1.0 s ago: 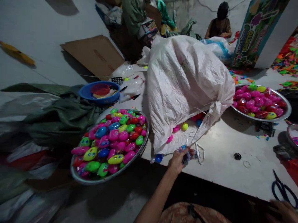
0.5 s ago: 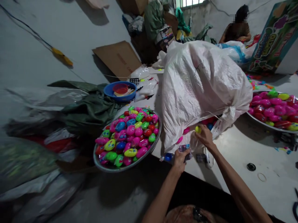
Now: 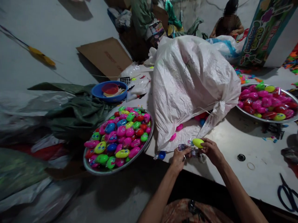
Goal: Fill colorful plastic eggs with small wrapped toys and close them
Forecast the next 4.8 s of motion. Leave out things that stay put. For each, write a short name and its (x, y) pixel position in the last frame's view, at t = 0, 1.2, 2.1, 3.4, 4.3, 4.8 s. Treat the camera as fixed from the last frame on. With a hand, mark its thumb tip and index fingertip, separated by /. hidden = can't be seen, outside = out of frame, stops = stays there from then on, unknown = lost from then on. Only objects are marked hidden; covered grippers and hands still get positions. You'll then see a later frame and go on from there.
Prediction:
bunch of printed plastic wrappers: (184, 150) (190, 150) (178, 154) (179, 148) (188, 150) (196, 154)
yellow plastic egg: (198, 143) (201, 151) hidden hidden hidden hidden
pink plastic egg: (173, 137) (173, 137) (173, 137) (197, 146) (198, 150) (206, 157)
left hand: (192, 148)/(190, 149) (199, 149)/(198, 148) (181, 148)/(181, 147) (183, 143)/(182, 151) (195, 148)/(195, 148) (206, 158)/(203, 158)
right hand: (201, 144)/(199, 141) (203, 156)/(204, 152) unknown

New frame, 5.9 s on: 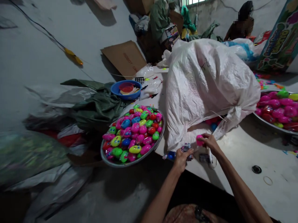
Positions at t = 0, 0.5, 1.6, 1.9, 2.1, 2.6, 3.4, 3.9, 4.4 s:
bunch of printed plastic wrappers: (187, 151) (196, 153) (203, 154) (208, 156) (211, 158) (199, 152) (191, 148) (194, 150) (198, 151)
pink plastic egg: (200, 140) (212, 150) (214, 154) (218, 157) (222, 160) hidden hidden hidden hidden
red plastic egg: hidden hidden hidden hidden hidden hidden (207, 144) (214, 151) (211, 154)
left hand: (194, 149)/(192, 151) (203, 151)/(200, 153) (213, 154)/(211, 154) (218, 157)/(216, 159) (225, 164)/(222, 165) (202, 147)/(202, 146) (197, 146)/(196, 147) (200, 145)/(198, 151) (206, 148)/(206, 147)
right hand: (199, 139)/(199, 139) (214, 147)/(212, 144) (217, 161)/(218, 158) (220, 165)/(222, 159) (224, 167)/(224, 158) unknown

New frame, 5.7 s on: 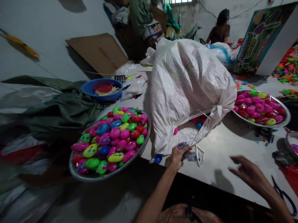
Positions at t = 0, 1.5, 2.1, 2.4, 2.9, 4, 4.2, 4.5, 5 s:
bunch of printed plastic wrappers: (183, 148) (186, 152) (191, 150) (194, 153) (195, 156) (189, 153) (182, 151) (179, 150) (187, 152)
light blue plastic egg: (199, 126) (201, 149) (200, 152) (199, 152) (201, 155) hidden hidden hidden hidden
pink plastic egg: hidden (201, 125) (201, 125) (201, 125) (201, 125) (201, 125) (199, 126) (199, 127) (198, 148)
left hand: (189, 146)/(187, 146) (191, 145)/(190, 152) (198, 149)/(198, 145) (202, 152)/(202, 148) (205, 159)/(204, 159) (193, 148)/(192, 147) (189, 146)/(186, 148) (187, 148)/(183, 150) (195, 154)/(192, 152)
right hand: (222, 156)/(221, 150) (203, 152)/(205, 146) (204, 158)/(205, 152) (204, 161)/(205, 154) (204, 162)/(205, 152) unknown

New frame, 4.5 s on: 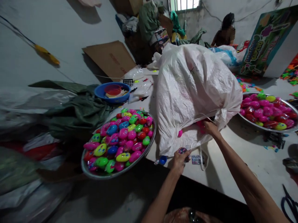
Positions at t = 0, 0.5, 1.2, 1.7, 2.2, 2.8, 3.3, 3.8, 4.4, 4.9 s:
bunch of printed plastic wrappers: (183, 152) (192, 155) (193, 156) (197, 156) (198, 158) (197, 155) (198, 156) (183, 155) (176, 153) (190, 155)
pink plastic egg: (203, 129) (203, 151) (209, 156) (206, 156) (205, 155) (206, 153) (207, 153) hidden hidden hidden
pink plastic egg: (180, 133) (180, 133) (180, 133) (180, 133) (180, 133) (180, 133) (180, 133) (180, 133) (193, 143) (206, 150)
left hand: (192, 151)/(187, 152) (200, 157)/(197, 155) (199, 150)/(198, 157) (205, 154)/(204, 156) (208, 156)/(206, 159) (205, 152)/(203, 153) (207, 154)/(205, 157) (186, 149)/(186, 150) (184, 150)/(180, 151) (199, 155)/(197, 154)
right hand: (203, 129)/(203, 127) (205, 151)/(206, 149) (210, 159)/(212, 153) (210, 162)/(211, 157) (209, 162)/(210, 158) (209, 161)/(211, 159) (208, 160)/(214, 148) (244, 190)/(240, 177) (191, 144)/(191, 140) (208, 148)/(207, 148)

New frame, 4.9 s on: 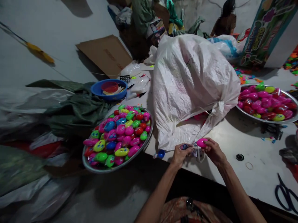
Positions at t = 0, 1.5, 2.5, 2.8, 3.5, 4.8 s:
bunch of printed plastic wrappers: (186, 148) (194, 148) (198, 153) (187, 145) (180, 141) (186, 144)
pink plastic egg: (202, 143) (202, 149) (214, 161) hidden hidden hidden
pink plastic egg: hidden hidden hidden hidden (199, 127) (198, 142)
left hand: (194, 148)/(193, 147) (201, 146)/(200, 146) (210, 156)/(210, 158) (190, 141)/(190, 139) (186, 142)/(184, 138) (194, 145)/(193, 145)
right hand: (204, 141)/(203, 141) (204, 154)/(206, 149) (214, 167)/(214, 154) (254, 194)/(251, 177) (198, 129)/(198, 124) (199, 140)/(199, 138)

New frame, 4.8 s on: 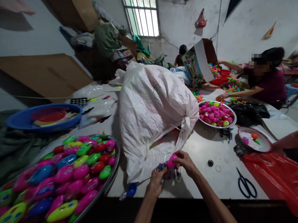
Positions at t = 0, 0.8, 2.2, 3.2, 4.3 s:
bunch of printed plastic wrappers: (161, 168) (161, 166) (166, 170) (164, 171) (171, 170)
pink plastic egg: (173, 162) (181, 160) (178, 165) stops
left hand: (169, 166)/(169, 167) (166, 161)/(167, 167) (174, 167)/(173, 167) (168, 163)/(168, 169) (180, 170)/(180, 171)
right hand: (173, 160)/(173, 158) (182, 159)/(182, 159) (182, 163)/(182, 163) (182, 167)/(183, 162) (182, 173)/(182, 170)

